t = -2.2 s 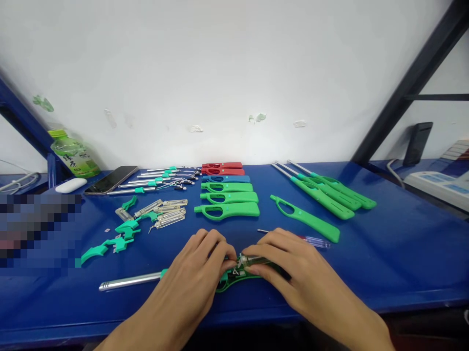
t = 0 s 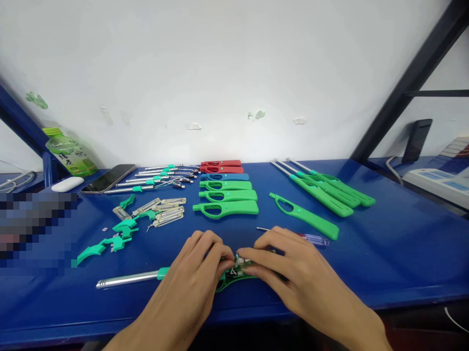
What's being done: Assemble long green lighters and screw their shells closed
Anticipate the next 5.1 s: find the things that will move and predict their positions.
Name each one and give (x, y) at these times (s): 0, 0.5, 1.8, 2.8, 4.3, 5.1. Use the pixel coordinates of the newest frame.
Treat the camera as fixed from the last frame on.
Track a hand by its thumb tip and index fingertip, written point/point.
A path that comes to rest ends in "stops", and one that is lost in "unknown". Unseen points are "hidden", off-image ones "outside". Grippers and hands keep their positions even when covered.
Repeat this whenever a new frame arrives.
left hand: (226, 255)/(233, 267) (223, 253)/(230, 261) (222, 262)/(233, 266) (222, 262)/(231, 269) (213, 288)/(225, 269) (205, 293)/(234, 266)

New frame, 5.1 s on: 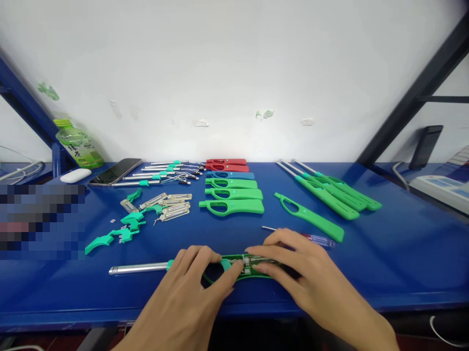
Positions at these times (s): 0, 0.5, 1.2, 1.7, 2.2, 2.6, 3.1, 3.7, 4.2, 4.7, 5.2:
long green lighter with metal nozzle: (226, 266) (228, 268) (229, 269) (229, 270) (228, 269) (220, 270) (218, 269) (218, 270) (219, 269) (220, 274) (222, 274)
green lighter shell cover: (311, 217) (311, 217) (306, 214) (307, 212) (277, 235) (238, 264) (229, 269) (231, 271) (233, 272) (234, 278) (238, 279)
left hand: (211, 287)/(240, 262) (221, 277)/(231, 257) (218, 280)/(232, 273) (220, 281)/(230, 271) (219, 281)/(229, 272) (187, 267)/(204, 247) (187, 263)/(206, 258) (181, 271)/(192, 251) (184, 272)/(197, 257) (165, 274)/(204, 258) (168, 272)/(208, 256)
right hand: (257, 263)/(244, 256) (326, 243)/(313, 227) (308, 215)/(305, 211) (316, 214)/(309, 209) unknown

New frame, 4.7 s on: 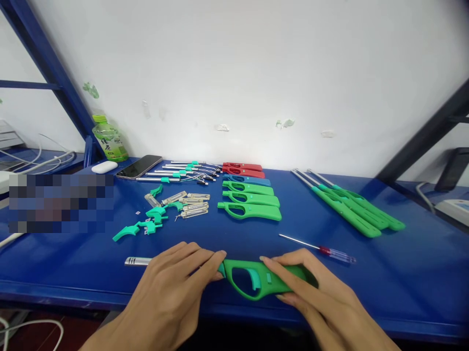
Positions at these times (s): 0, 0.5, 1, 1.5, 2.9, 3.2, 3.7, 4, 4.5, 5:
long green lighter with metal nozzle: (238, 275) (240, 276) (244, 267) (251, 275) (235, 264) (234, 262) (217, 263) stops
screwdriver with red and purple handle: (323, 251) (323, 251) (323, 251) (323, 251) (323, 251) (323, 251) (322, 249) (324, 245) (350, 240) (332, 251)
left hand: (191, 268)/(229, 256) (194, 266)/(232, 255) (204, 264)/(228, 251) (230, 287)/(250, 256) (220, 263)/(241, 245) (227, 267)/(237, 237) (173, 216)/(173, 216) (175, 213)/(172, 221) (181, 208)/(178, 215) (247, 246)/(248, 262)
right hand: (295, 293)/(259, 257) (295, 296)/(262, 260) (280, 283)/(275, 261) (278, 287)/(270, 267) (287, 267)/(274, 256) (281, 267)/(268, 248) (333, 255)/(330, 241) (336, 256)/(334, 246) (361, 248)/(363, 238) (350, 240)/(359, 236)

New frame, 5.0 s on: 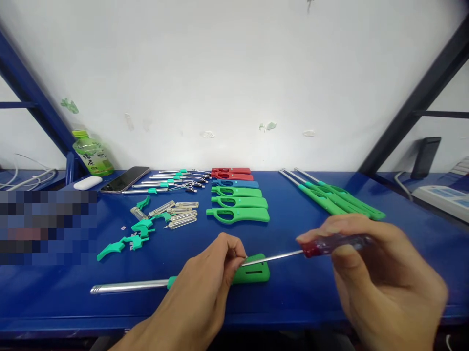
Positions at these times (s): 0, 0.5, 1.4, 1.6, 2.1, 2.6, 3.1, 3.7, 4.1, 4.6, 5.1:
long green lighter with metal nozzle: (205, 273) (205, 273) (205, 273) (205, 273) (205, 273) (199, 272) (198, 272) (194, 276) stops
screwdriver with red and purple handle: (309, 250) (315, 244) (312, 237) (313, 237) (312, 237) (321, 245) (296, 241) (273, 231) (270, 237) (275, 237) (268, 240)
tiny screw: (243, 264) (247, 258) (254, 270) (254, 270) (255, 269) (264, 258) (265, 260) (261, 256) (262, 262) stops
left hand: (233, 252)/(235, 268) (232, 253)/(235, 269) (237, 262)/(242, 280) (239, 263)/(243, 282) (238, 264)/(244, 279) (251, 256)/(260, 267) (258, 260)/(261, 265) (248, 268)/(256, 260) (255, 277)/(262, 269) stops
right hand: (322, 237)/(330, 233) (330, 234)/(333, 225) (329, 224)/(329, 195) (329, 225)/(328, 195) (332, 224)/(331, 195) (340, 241)/(348, 225) (296, 239)/(290, 216) (271, 223)/(254, 208) (271, 227)/(253, 212) (257, 231)/(254, 212) (261, 240)/(249, 227)

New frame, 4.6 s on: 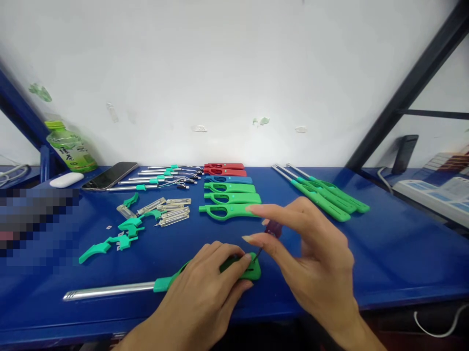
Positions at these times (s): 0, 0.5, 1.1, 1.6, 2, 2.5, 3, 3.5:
screwdriver with red and purple handle: (269, 233) (263, 237) (267, 230) (267, 235) (264, 234) (267, 239) (269, 234) (260, 239)
right hand: (251, 227)/(247, 208) (254, 236)/(242, 224) (264, 224)/(254, 206) (262, 233)/(251, 212) (263, 230)/(245, 209) (269, 226)/(247, 217) (260, 230)/(250, 215) (261, 229)/(245, 217)

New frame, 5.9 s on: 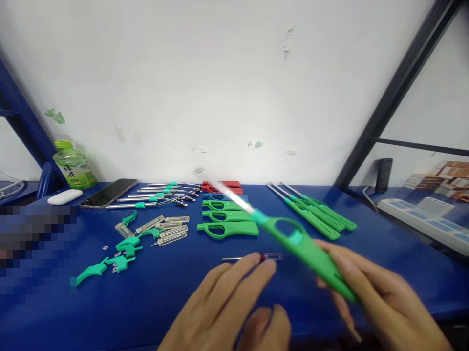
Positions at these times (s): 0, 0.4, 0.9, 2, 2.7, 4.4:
long green lighter with metal nozzle: (284, 234) (300, 225) (293, 221) stops
green lighter shell cover: (230, 228) (230, 228) (230, 228) (283, 232) hidden (283, 238)
green lighter shell base half: hidden hidden (214, 242) (214, 242) (216, 251) (229, 271)
metal nozzle tube with teal collar and wires: (140, 205) (140, 205) (140, 205) (140, 205) (139, 205) (119, 182)
left hand: (247, 307)/(277, 309) (184, 279)/(200, 273) (187, 280)/(202, 275) (174, 262)/(185, 256) (149, 208)/(151, 198) (141, 187)/(139, 178)
right hand: (330, 259)/(305, 246) (326, 235)/(318, 232) (259, 238)/(255, 231) (284, 237)/(285, 230) (243, 256)/(233, 241) (253, 272)/(240, 254)

